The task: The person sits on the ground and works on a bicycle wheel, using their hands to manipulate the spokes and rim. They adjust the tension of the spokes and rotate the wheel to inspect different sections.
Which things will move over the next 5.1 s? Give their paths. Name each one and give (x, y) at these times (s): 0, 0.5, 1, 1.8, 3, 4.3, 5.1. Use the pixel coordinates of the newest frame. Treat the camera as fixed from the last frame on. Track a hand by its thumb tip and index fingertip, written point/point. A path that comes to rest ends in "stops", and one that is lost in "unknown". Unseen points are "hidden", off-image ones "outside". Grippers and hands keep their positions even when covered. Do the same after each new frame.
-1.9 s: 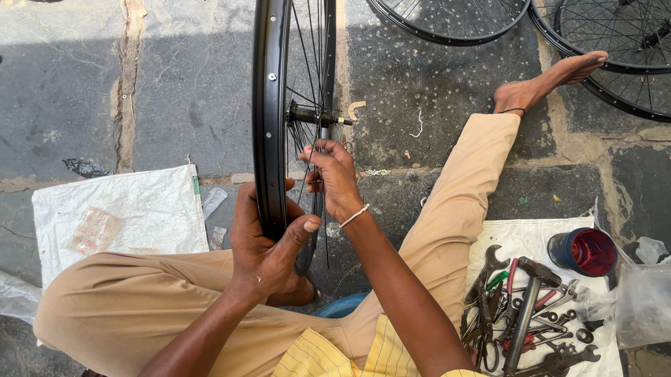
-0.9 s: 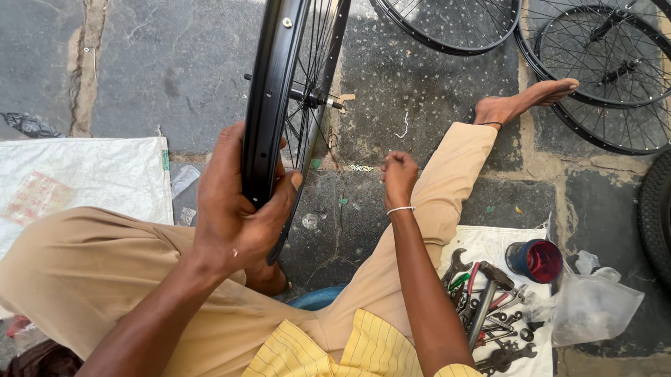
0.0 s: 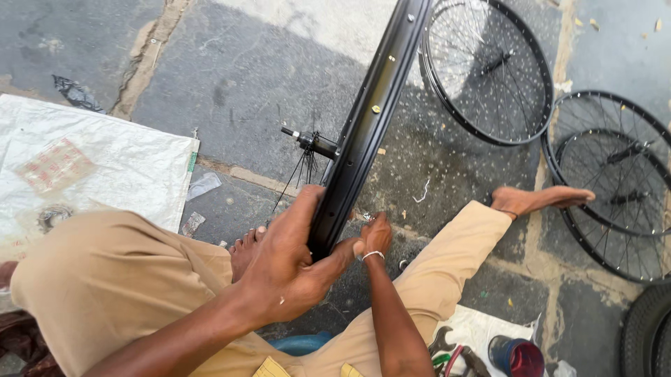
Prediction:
black spoked bicycle wheel: (348, 141) (329, 159) (318, 163) (338, 159) (389, 175) (339, 165) (357, 182)
small silver spoke nipple: hidden (397, 219) (356, 259) hidden hidden hidden hidden
left hand: (358, 243)/(335, 218) (358, 252)/(339, 220) (359, 252)/(341, 222) (359, 243)/(349, 214) (292, 201)/(296, 164) (312, 176)/(309, 163) (337, 119)/(335, 105)
right hand: (370, 222)/(374, 218) (410, 229)/(423, 215) (363, 263)/(351, 246) (381, 205)/(397, 176) (304, 235)/(300, 196) (368, 97)/(374, 114) (394, 140)/(404, 145)

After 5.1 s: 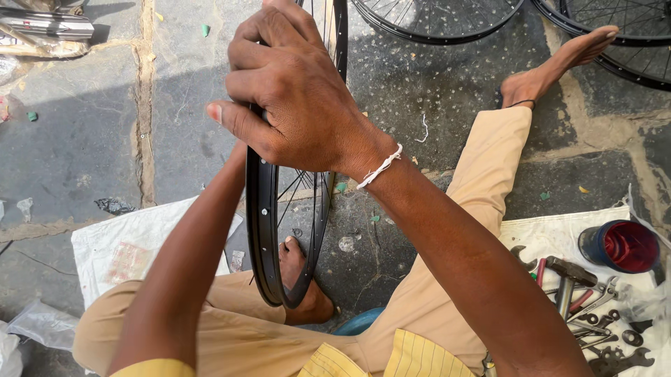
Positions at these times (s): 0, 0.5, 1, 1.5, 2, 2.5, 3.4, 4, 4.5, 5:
black spoked bicycle wheel: (296, 157) (252, 137) (255, 122) (257, 114) (246, 127) (238, 136) (232, 135) (260, 114) (275, 98) (277, 96)
small silver spoke nipple: hidden hidden hidden hidden (363, 118) (279, 180) (209, 201) (172, 213) (182, 205) (182, 200)
left hand: (274, 111)/(272, 100) (280, 220)/(251, 195) (291, 200)/(275, 198) (310, 220)/(290, 192) (308, 208)/(299, 172) (310, 212)/(296, 178) (285, 193)/(274, 159) (172, 225)/(168, 210) (177, 214)/(173, 197) (178, 211)/(175, 194)
right hand: (220, 114)/(249, 111) (237, 28)/(265, 53) (389, 194)/(391, 186) (378, 194)/(384, 179) (371, 120)/(369, 112) (287, 185)/(272, 144) (272, 183)/(249, 152) (153, 79)/(190, 76) (167, 74)/(189, 72) (179, 64)/(201, 66)

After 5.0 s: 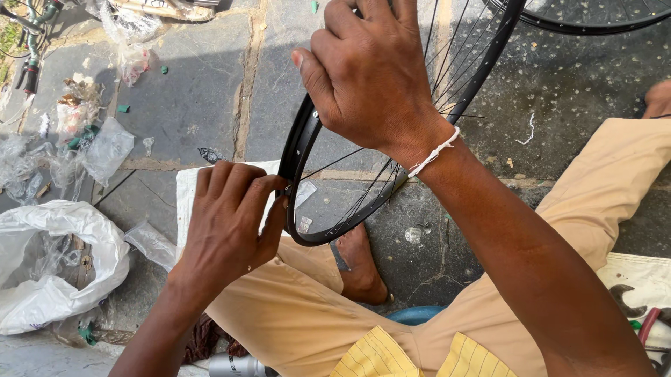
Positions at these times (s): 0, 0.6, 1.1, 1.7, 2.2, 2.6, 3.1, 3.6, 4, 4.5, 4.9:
black spoked bicycle wheel: (398, 94) (392, 95) (396, 98) (394, 102) (395, 102) (364, 116) (341, 127) (332, 121) (366, 127) stops
round metal spoke key: (525, 243) (525, 243) (525, 243) (525, 243) (525, 243) (525, 243) (525, 243) (492, 217) (356, 153) (320, 170) (318, 170)
left hand: (281, 198)/(281, 182) (278, 192)/(280, 178) (279, 193)/(282, 176) (278, 190)/(278, 176) (276, 188)/(278, 175) (272, 184)/(259, 161) (288, 166)/(298, 159) (264, 176)/(275, 165) (280, 197)/(290, 178) (267, 209)/(270, 188) (268, 212)/(272, 192)
right hand: (309, 56)/(327, 57) (313, 54)/(333, 66) (313, 51)/(333, 65) (304, 50)/(326, 68) (296, 47)/(310, 60) unknown

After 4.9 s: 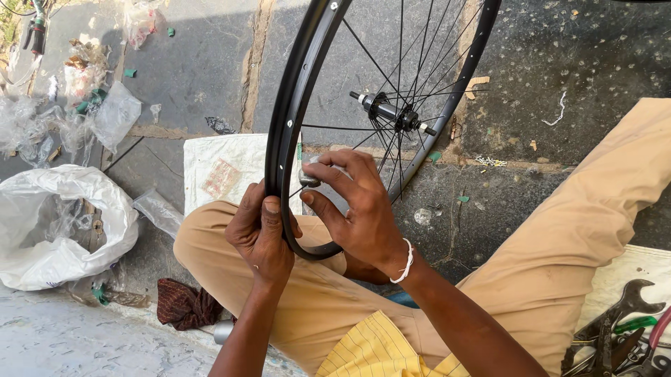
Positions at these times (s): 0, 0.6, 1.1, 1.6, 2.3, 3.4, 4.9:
black spoked bicycle wheel: (383, 110) (380, 111) (384, 112) (384, 114) (380, 112) (368, 90) (326, 116)
round metal spoke key: (309, 179) (295, 197) (296, 194) (298, 199) (297, 192) (467, 217) (467, 217)
left hand: (271, 203)/(275, 180) (265, 198)/(272, 190) (266, 199)/(266, 189) (266, 198)/(269, 191) (268, 195)/(268, 189) (367, 178)/(346, 147) (365, 173)/(341, 163)
right hand: (305, 198)/(309, 167) (299, 209)/(295, 194) (305, 199)/(292, 156) (297, 218)/(286, 194) (305, 223)/(287, 183) (430, 150)/(443, 144) (488, 179)/(496, 178)

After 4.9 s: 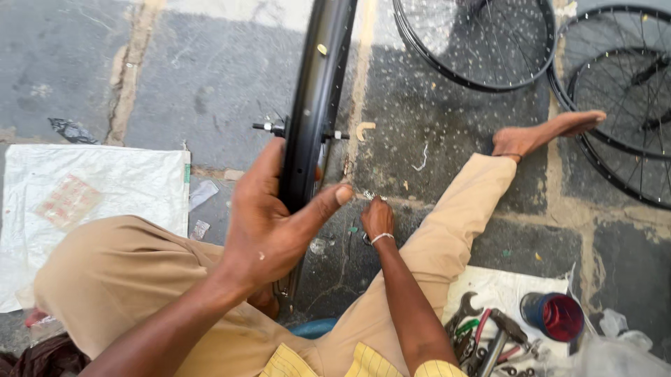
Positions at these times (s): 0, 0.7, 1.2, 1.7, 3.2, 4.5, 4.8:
black spoked bicycle wheel: (309, 131) (283, 124) (285, 134) (319, 120) (350, 96) stops
left hand: (346, 187)/(317, 177) (345, 185)/(310, 173) (339, 187)/(319, 168) (340, 181)/(329, 157) (210, 152)/(224, 136) (215, 148)/(223, 133) (218, 150)/(230, 135)
right hand: (369, 203)/(374, 203) (319, 169)/(320, 158) (317, 176)/(322, 163) (309, 136)/(332, 131) (279, 28)/(282, 24) (299, 31)/(285, 17) (302, 31)/(285, 19)

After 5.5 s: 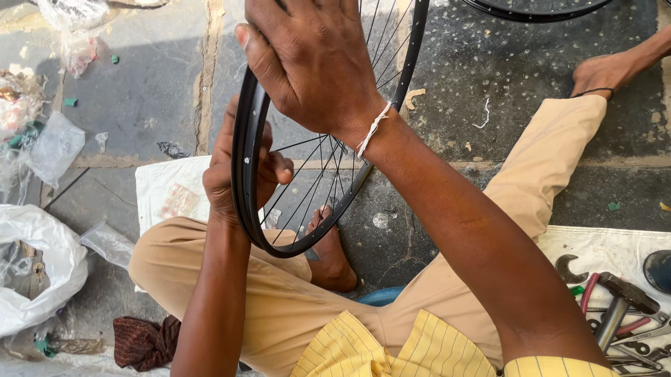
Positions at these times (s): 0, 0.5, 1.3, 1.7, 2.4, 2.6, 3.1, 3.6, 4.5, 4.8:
black spoked bicycle wheel: (327, 105) (328, 99) (328, 97) (323, 95) (278, 103) (276, 93) (297, 106) (283, 131) (272, 121) (291, 107)
small silver spoke nipple: hidden hidden hidden hidden hidden hidden (391, 116) (320, 170) hidden hidden
left hand: (250, 150)/(253, 94) (324, 198)/(318, 161) (347, 164)/(328, 130) (342, 162)/(324, 128) (277, 139)/(294, 136) (280, 144)/(297, 138) (347, 186)/(334, 150) (351, 197)/(326, 169) (232, 192)/(219, 164) (243, 179)/(242, 161)

